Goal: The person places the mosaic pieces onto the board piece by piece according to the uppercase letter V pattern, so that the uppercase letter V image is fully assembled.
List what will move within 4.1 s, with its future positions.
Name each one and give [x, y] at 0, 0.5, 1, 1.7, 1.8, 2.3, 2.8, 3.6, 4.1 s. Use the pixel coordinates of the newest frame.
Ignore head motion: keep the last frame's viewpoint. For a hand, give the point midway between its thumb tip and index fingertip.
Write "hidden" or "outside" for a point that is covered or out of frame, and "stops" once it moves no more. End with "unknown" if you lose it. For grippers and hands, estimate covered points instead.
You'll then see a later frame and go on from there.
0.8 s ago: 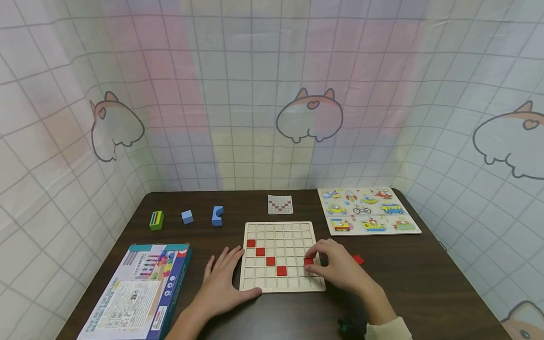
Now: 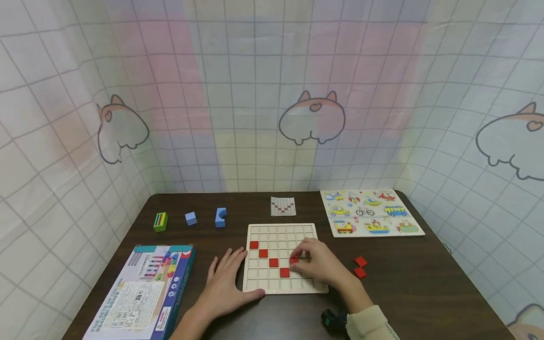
red square mosaic tile: [360, 273] [360, 273] [360, 273] [360, 273] [360, 273] [360, 273] [360, 273] [354, 270] [344, 265]
right hand: [289, 259] [288, 259] [293, 258] [326, 260] [332, 260] [359, 272] [352, 270] [346, 265] [337, 260]

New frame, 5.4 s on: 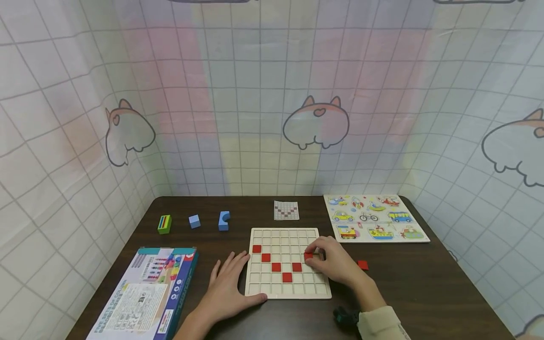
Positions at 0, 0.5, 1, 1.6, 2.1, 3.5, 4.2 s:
red square mosaic tile: [363, 264] [363, 264] [363, 264] [363, 264] [363, 266] [328, 249] [313, 247]
right hand: [304, 254] [301, 255] [312, 253] [344, 259] [352, 262] [321, 247] [308, 244]

